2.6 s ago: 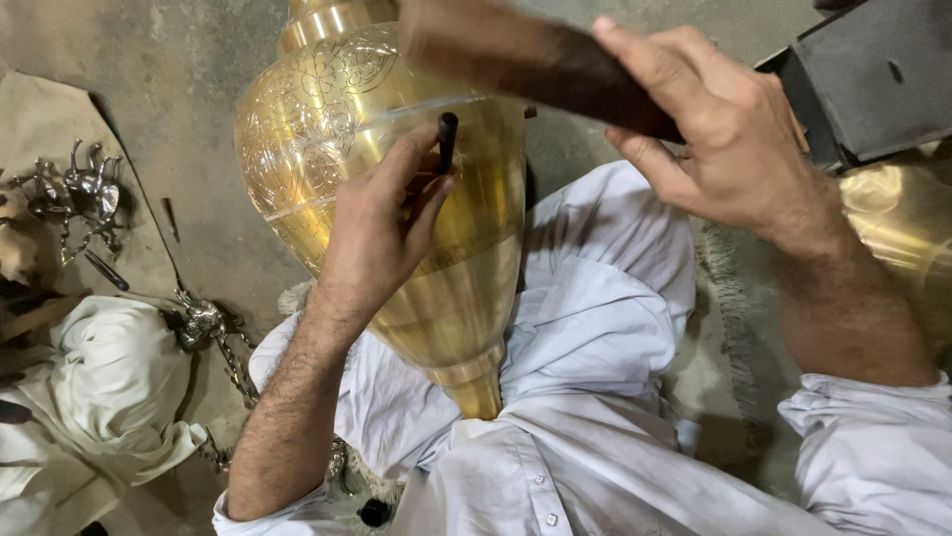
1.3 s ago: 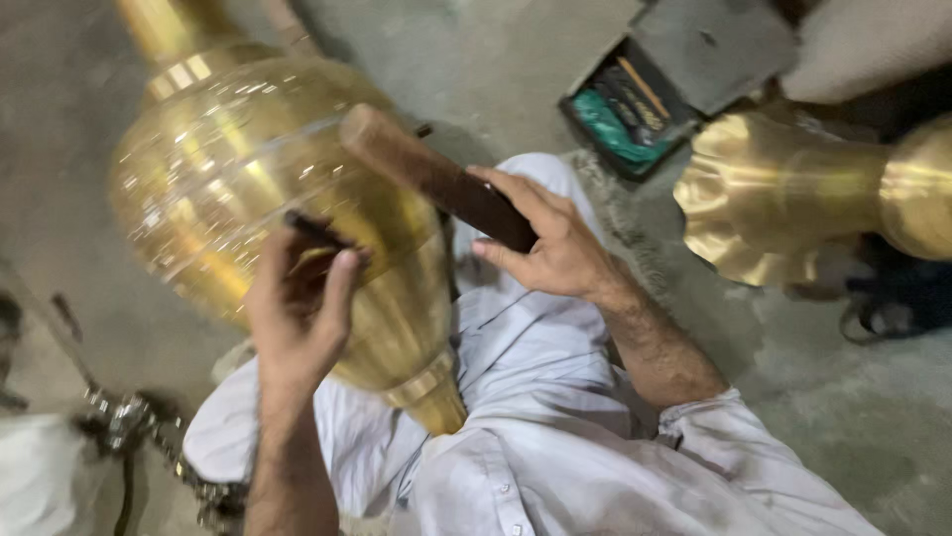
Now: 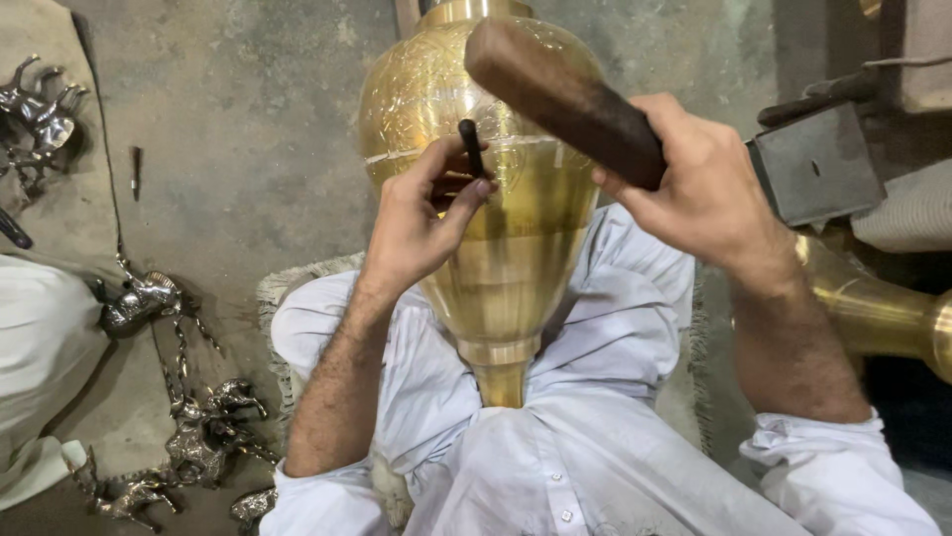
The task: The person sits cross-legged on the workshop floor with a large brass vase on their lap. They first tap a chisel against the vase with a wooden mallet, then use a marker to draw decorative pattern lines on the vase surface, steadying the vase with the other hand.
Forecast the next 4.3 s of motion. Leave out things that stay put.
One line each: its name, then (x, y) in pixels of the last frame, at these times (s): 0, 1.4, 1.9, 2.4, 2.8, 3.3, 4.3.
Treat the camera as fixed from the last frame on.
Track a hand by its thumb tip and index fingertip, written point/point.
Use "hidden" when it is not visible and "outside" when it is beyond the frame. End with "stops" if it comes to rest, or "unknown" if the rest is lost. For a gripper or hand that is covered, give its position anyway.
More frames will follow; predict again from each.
wooden mallet stick: (577, 107) (543, 97) (549, 100) (540, 129) (539, 121) (610, 87) (610, 142)
dark metal chisel: (473, 150) (487, 162) (497, 159) (492, 173) (494, 170) (414, 130) (481, 164)
left hand: (482, 184)/(476, 143) (480, 197)/(484, 152) (483, 193)/(496, 148) (482, 198)/(494, 159) (480, 198)/(494, 164) (426, 155)/(432, 120) (478, 201)/(485, 150)
right hand: (600, 174)/(623, 110) (581, 152)/(599, 93) (585, 165)/(604, 110) (587, 167)/(592, 109) (582, 167)/(589, 113) (605, 160)/(630, 112) (600, 209)/(629, 173)

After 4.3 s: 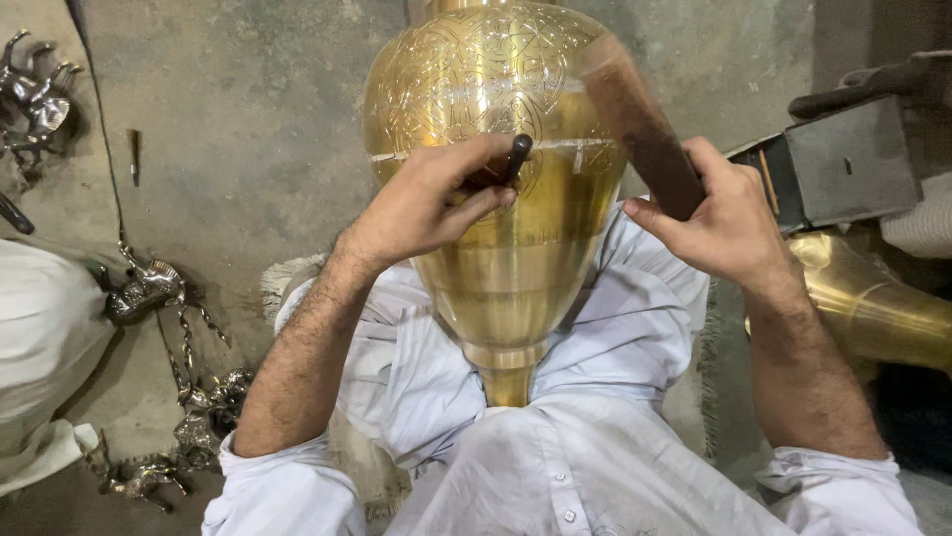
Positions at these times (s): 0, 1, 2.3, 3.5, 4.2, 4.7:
wooden mallet stick: (649, 137) (595, 130) (617, 66) (615, 73) (602, 69) (576, 127)
right hand: (632, 208)/(665, 171) (636, 167)/(661, 114) (628, 149)/(656, 86) (626, 143)/(657, 83) (624, 153)/(642, 91) (627, 155)/(641, 101)

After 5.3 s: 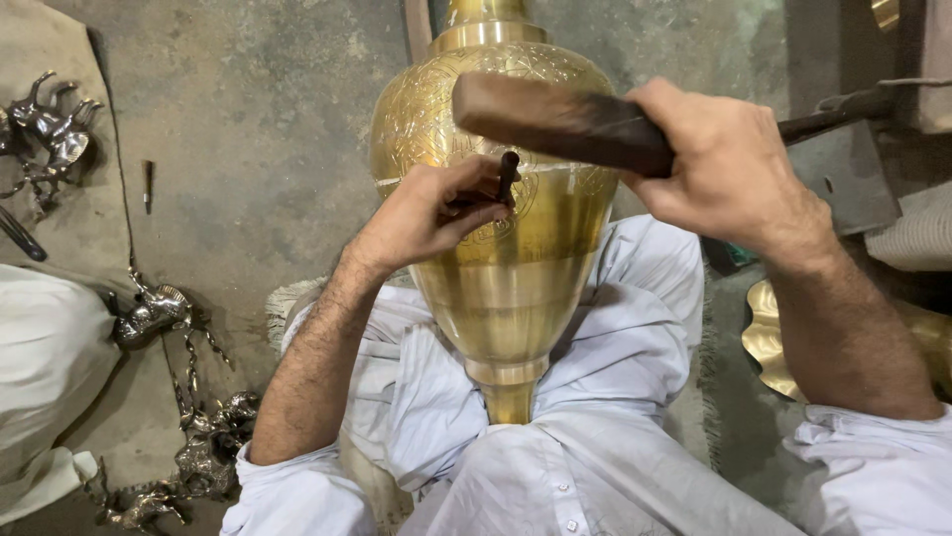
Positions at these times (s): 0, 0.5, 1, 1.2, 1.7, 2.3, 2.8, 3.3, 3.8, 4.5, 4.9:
wooden mallet stick: (576, 125) (576, 119) (596, 90) (601, 87) (597, 99) (572, 141) (622, 91) (606, 82) (608, 83) (571, 123) (609, 81)
right hand: (623, 162)/(634, 115) (613, 178)/(623, 123) (611, 168)/(627, 111) (619, 158)/(639, 120) (608, 174)/(629, 116) (622, 158)/(636, 116) (615, 162)/(640, 113) (614, 157)/(633, 105) (620, 156)/(640, 103) stops

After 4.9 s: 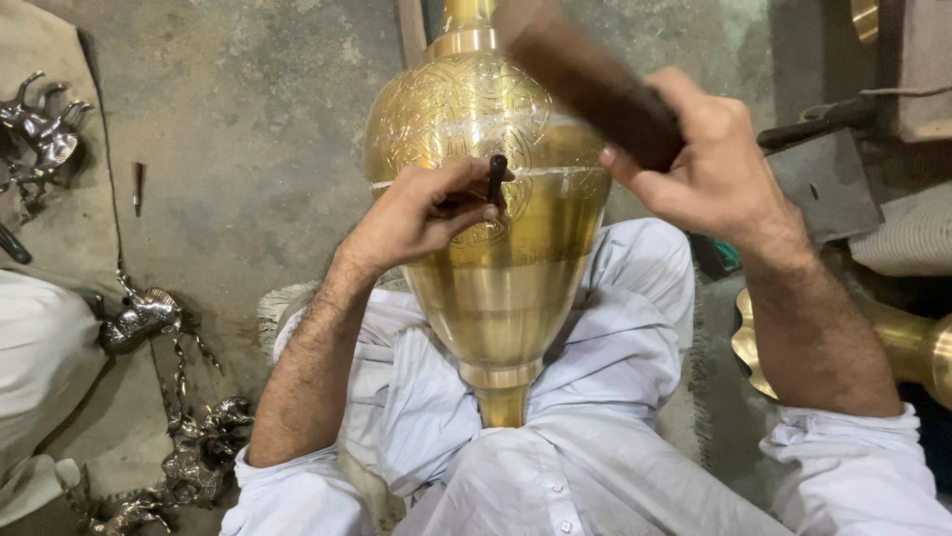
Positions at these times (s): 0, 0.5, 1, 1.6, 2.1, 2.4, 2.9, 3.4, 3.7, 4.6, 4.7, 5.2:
wooden mallet stick: (598, 89) (560, 139) (567, 129) (676, 91) (601, 128) (652, 124) (709, 286) (658, 355) (656, 398) stops
dark metal chisel: (495, 182) (498, 182) (493, 177) (422, 184) (456, 203) (422, 207) (554, 320) (615, 320) (590, 319) (588, 312) (591, 308) (539, 319)
white marker pen: hidden hidden hidden hidden hidden hidden hidden hidden hidden (743, 232) (723, 235) (733, 238)
green plastic bag: (724, 255) (724, 255) (724, 255) (724, 255) (724, 255) (724, 255) (724, 255) (724, 255) (724, 255) (751, 206) (741, 218) (741, 218)
left hand: (493, 216)/(498, 173) (490, 215)/(499, 169) (489, 216)/(487, 171) (443, 212)/(430, 168) (472, 226)/(461, 186) (445, 235)/(426, 193) (564, 343)/(563, 315) (613, 339)/(623, 314) (593, 336)/(596, 313) (590, 326)/(594, 301) (592, 326)/(595, 301) (541, 338)/(543, 319)
right hand: (610, 158)/(629, 108) (619, 165)/(620, 115) (632, 157)/(627, 109) (638, 174)/(681, 102) (613, 201)/(631, 149) (638, 196)/(662, 165) (683, 306)/(704, 299) (667, 357)/(690, 328) (746, 273)/(756, 257) (753, 216)/(754, 211) (736, 235)/(727, 219) (725, 236)/(736, 234)

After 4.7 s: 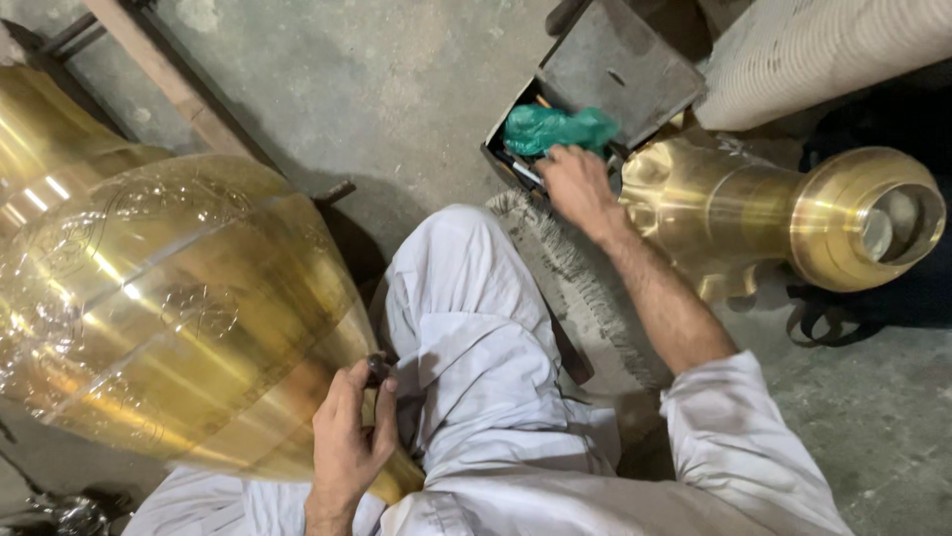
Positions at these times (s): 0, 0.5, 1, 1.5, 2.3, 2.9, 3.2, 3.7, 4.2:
large engraved brass vase: (176, 310) (176, 310) (176, 310) (176, 310) (176, 310) (176, 310) (176, 310) (191, 327) (191, 321)
dark metal chisel: (376, 369) (313, 420) hidden hidden hidden hidden hidden hidden hidden
white marker pen: (528, 173) (537, 174) (535, 231) (369, 357) (275, 510) (301, 450) (414, 242) (220, 186) (202, 154)
left hand: (389, 385)/(374, 361) (330, 434)/(314, 422) outside (208, 533)/(227, 495) (290, 504)/(265, 506) (321, 473)/(245, 445) (86, 453)/(108, 433) (20, 365)/(96, 307) (37, 339)/(93, 281)
right hand: (544, 165)/(526, 151) (528, 175)/(543, 164) (563, 216)/(559, 212) (369, 330)/(361, 323) (250, 525)/(256, 519) (299, 430)/(310, 425) (437, 194)/(414, 212) (219, 133)/(176, 75) (217, 118)/(173, 64)

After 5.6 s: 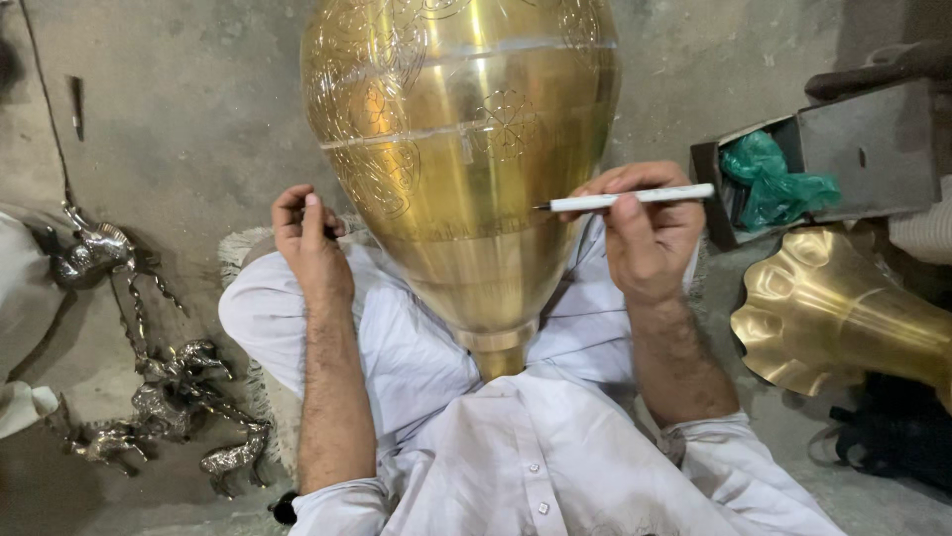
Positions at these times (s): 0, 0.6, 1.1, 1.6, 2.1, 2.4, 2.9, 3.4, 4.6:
white marker pen: (625, 198) (590, 198) (589, 186) (591, 174) (588, 178) (585, 180) (584, 186) (583, 193) (580, 198)
left hand: (310, 183)/(303, 174) (497, 245)/(456, 180) (493, 253)/(456, 184) (494, 250)/(457, 180) (492, 252)/(450, 185) stops
right hand: (622, 205)/(618, 192) (554, 193)/(567, 182) (554, 181)/(567, 169) (555, 173)/(571, 157) (553, 173)/(565, 159) (550, 174)/(561, 165) (548, 180)/(559, 171) (546, 184)/(559, 178) (549, 191)/(559, 183)

